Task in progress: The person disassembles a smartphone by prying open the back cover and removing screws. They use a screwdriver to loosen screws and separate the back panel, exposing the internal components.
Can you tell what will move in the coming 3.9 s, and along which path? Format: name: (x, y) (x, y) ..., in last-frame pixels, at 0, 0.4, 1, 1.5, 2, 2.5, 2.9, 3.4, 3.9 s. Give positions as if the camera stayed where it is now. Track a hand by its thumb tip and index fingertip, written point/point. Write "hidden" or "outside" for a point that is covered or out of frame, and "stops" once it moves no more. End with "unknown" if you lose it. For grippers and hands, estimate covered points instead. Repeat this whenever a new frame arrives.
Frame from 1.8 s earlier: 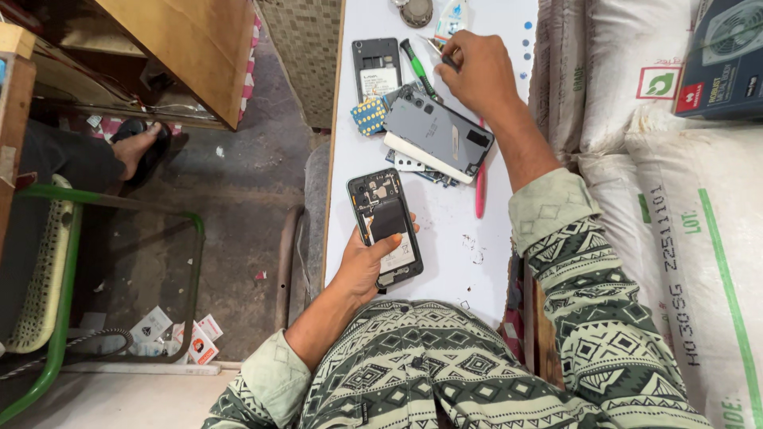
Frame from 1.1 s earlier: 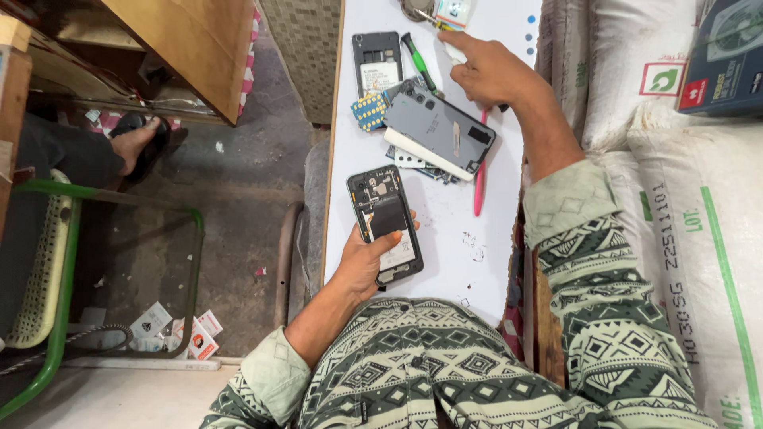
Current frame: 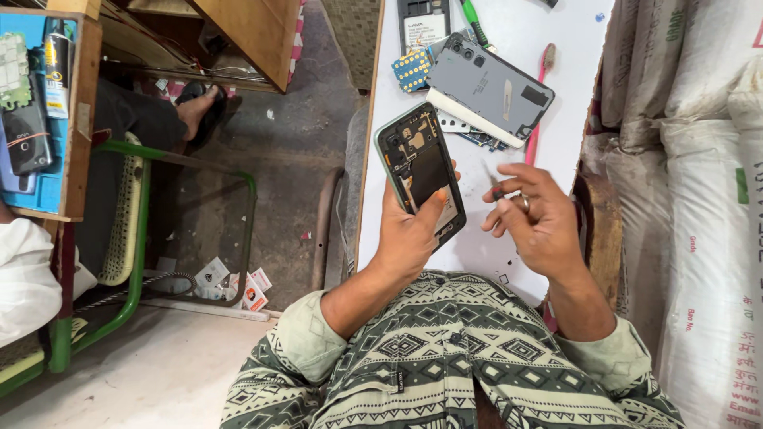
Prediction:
opened smartphone body with battery: (420, 174) (433, 170) (443, 179) (469, 222) (487, 212) (490, 220) stops
red and black screwdriver: (511, 207) (534, 223) (543, 202) (524, 180) (553, 192) (545, 210) (545, 210) (606, 212) (595, 263)
mint green phone mid-frame: (420, 172) (433, 167) (443, 176) (473, 222) (489, 214) (493, 223) stops
left hand: (443, 190)/(439, 162) (454, 184)/(439, 155) (456, 193)/(467, 167) (467, 209)/(493, 221) (466, 239)/(467, 218) (469, 249)/(466, 235) stops
right hand: (504, 203)/(501, 178) (511, 215)/(506, 183) (514, 181)/(506, 172) (511, 190)/(488, 145) (515, 202)/(519, 162) (513, 219)/(515, 180) (511, 220)/(514, 181) (608, 206)/(596, 172) (552, 245)/(562, 227)

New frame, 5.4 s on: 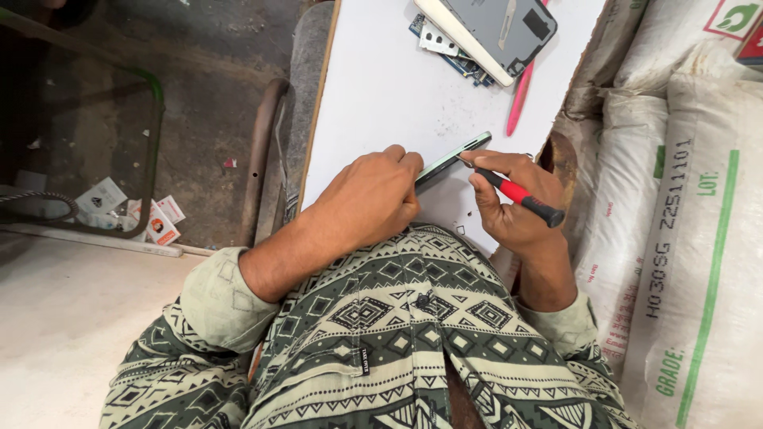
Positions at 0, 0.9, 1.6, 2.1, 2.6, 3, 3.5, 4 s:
red and black screwdriver: (513, 191) (484, 226) (470, 224) (479, 222) (476, 221) (472, 220) (478, 219) (483, 211)
left hand: (406, 195)/(405, 184) (397, 199)/(398, 185) (402, 198)/(404, 187) (403, 197)/(404, 184) (403, 197)/(403, 184) (404, 199)/(406, 186) (411, 213)/(408, 188) (412, 210)/(408, 189)
right hand: (468, 173)/(484, 162) (438, 214)/(448, 196) (428, 205)/(437, 195) (432, 205)/(441, 193) (429, 207)/(438, 192) (428, 201)/(437, 193) (434, 201)/(443, 192) (435, 204)/(442, 189)

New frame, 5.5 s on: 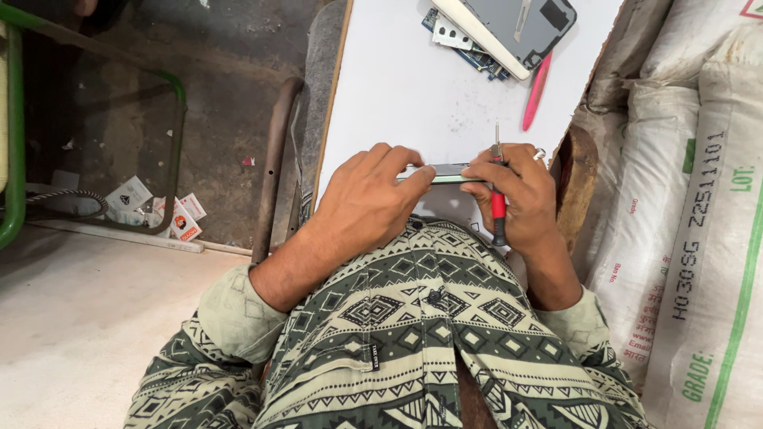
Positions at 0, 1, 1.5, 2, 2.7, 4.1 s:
opened smartphone body with battery: (444, 175) (444, 178) (436, 187) (438, 186) (408, 124) (408, 106)
red and black screwdriver: (498, 199) (522, 207) (522, 213) (508, 216) (558, 188) (485, 149)
mint green phone mid-frame: (444, 176) (444, 182) (436, 187) (438, 191) (409, 119) (408, 101)
left hand: (413, 191)/(427, 173) (423, 202)/(421, 176) (426, 203)/(426, 180) (437, 220)/(433, 199) (415, 138)/(439, 108) (432, 120)/(442, 99)
right hand: (457, 183)/(467, 168) (470, 189)/(485, 176) (458, 199)/(474, 178) (454, 193)/(461, 181) (499, 151)/(514, 139) (452, 137)/(438, 144)

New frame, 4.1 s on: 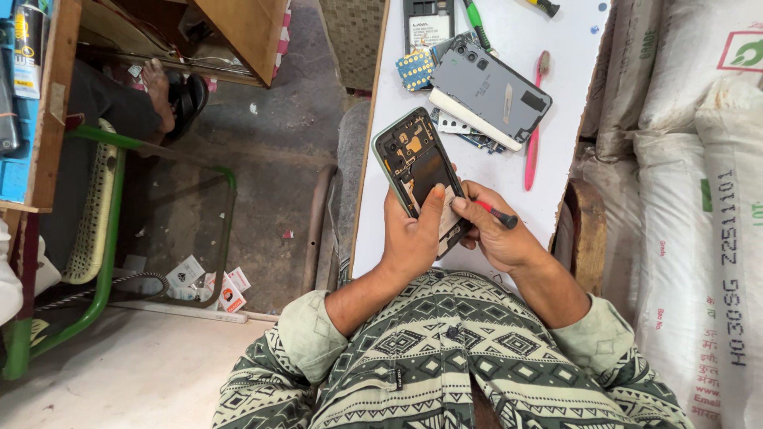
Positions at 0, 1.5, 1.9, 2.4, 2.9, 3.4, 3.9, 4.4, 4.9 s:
opened smartphone body with battery: (421, 179) (407, 182) (404, 178) (402, 182) (424, 191) (431, 204) (434, 204) (431, 197) (430, 196)
red and black screwdriver: (484, 207) (505, 218) (483, 183) (472, 170) stops
mint green phone mid-frame: (421, 175) (407, 178) (404, 175) (402, 178) (424, 191) (431, 204) (434, 204) (431, 197) (430, 196)
left hand: (441, 188)/(447, 172) (364, 184)/(428, 160) (361, 176)/(419, 155) (360, 168)/(416, 156) (383, 155)/(437, 181) (399, 158)/(437, 180) (420, 171)/(418, 158) (443, 178)/(398, 154) (438, 175)/(396, 153)
right hand: (461, 201)/(451, 207) (489, 205)/(481, 192) (474, 202)/(505, 216) (471, 194)/(492, 183) (471, 225)/(458, 216) (470, 230)/(460, 219) (483, 240)/(469, 224) stops

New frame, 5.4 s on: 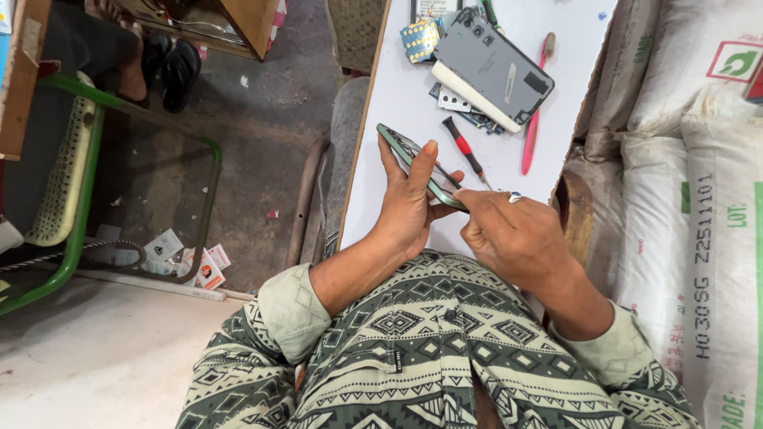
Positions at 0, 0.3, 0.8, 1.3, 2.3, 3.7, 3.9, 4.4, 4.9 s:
opened smartphone body with battery: (421, 168) (420, 157) (418, 150) (419, 139) (429, 141) (427, 152) (430, 157) (427, 166) (425, 184)
mint green phone mid-frame: (421, 168) (420, 157) (418, 150) (419, 139) (429, 141) (429, 150) (433, 154) (429, 161) (437, 158)
left hand: (430, 146)/(386, 129) (438, 154)/(385, 123) (440, 138)/(381, 116) (445, 130)/(378, 102) (458, 173)/(383, 95) (456, 196)/(386, 104) (443, 193)/(387, 107) (407, 180)/(430, 121) (399, 157)/(441, 138)
right hand: (476, 212)/(462, 195) (475, 214)/(457, 194) (464, 195)/(457, 174) (459, 187)/(457, 166) (467, 196)/(467, 173) (466, 205)/(463, 178) (456, 218)/(457, 185) (432, 239)/(432, 212) (461, 219)/(461, 201)

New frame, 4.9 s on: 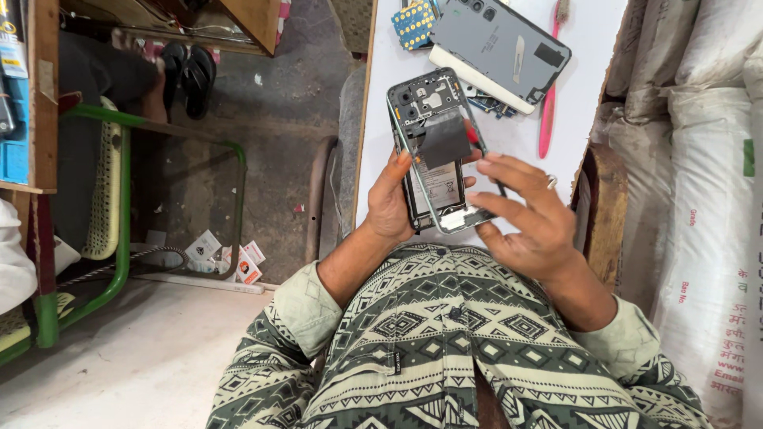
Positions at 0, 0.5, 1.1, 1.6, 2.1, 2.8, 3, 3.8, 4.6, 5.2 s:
opened smartphone body with battery: (434, 176) (437, 173) (446, 166) (449, 152) (458, 143) (452, 156) (462, 163) (478, 171) (477, 169) (471, 169)
mint green phone mid-frame: (445, 148) (468, 131) (469, 123) (450, 133) (450, 134) (447, 148) (459, 157) (454, 170) stops
left hand: (402, 151)/(449, 124) (397, 144)/(459, 136) (399, 141)/(461, 127) (424, 155)/(447, 110) (435, 174)/(456, 108) (423, 182)/(457, 115) (426, 187)/(462, 124) (426, 193)/(461, 128) (428, 190)/(465, 129) (425, 192)/(458, 133)
right hand: (476, 211)/(473, 193) (494, 166)/(509, 149) (509, 155)/(515, 136) (467, 196)/(454, 186) (441, 215)/(438, 216) (510, 166)/(517, 147) (515, 144)/(513, 132) (505, 158)/(515, 143) (512, 155)/(514, 142) (512, 163)/(511, 153)

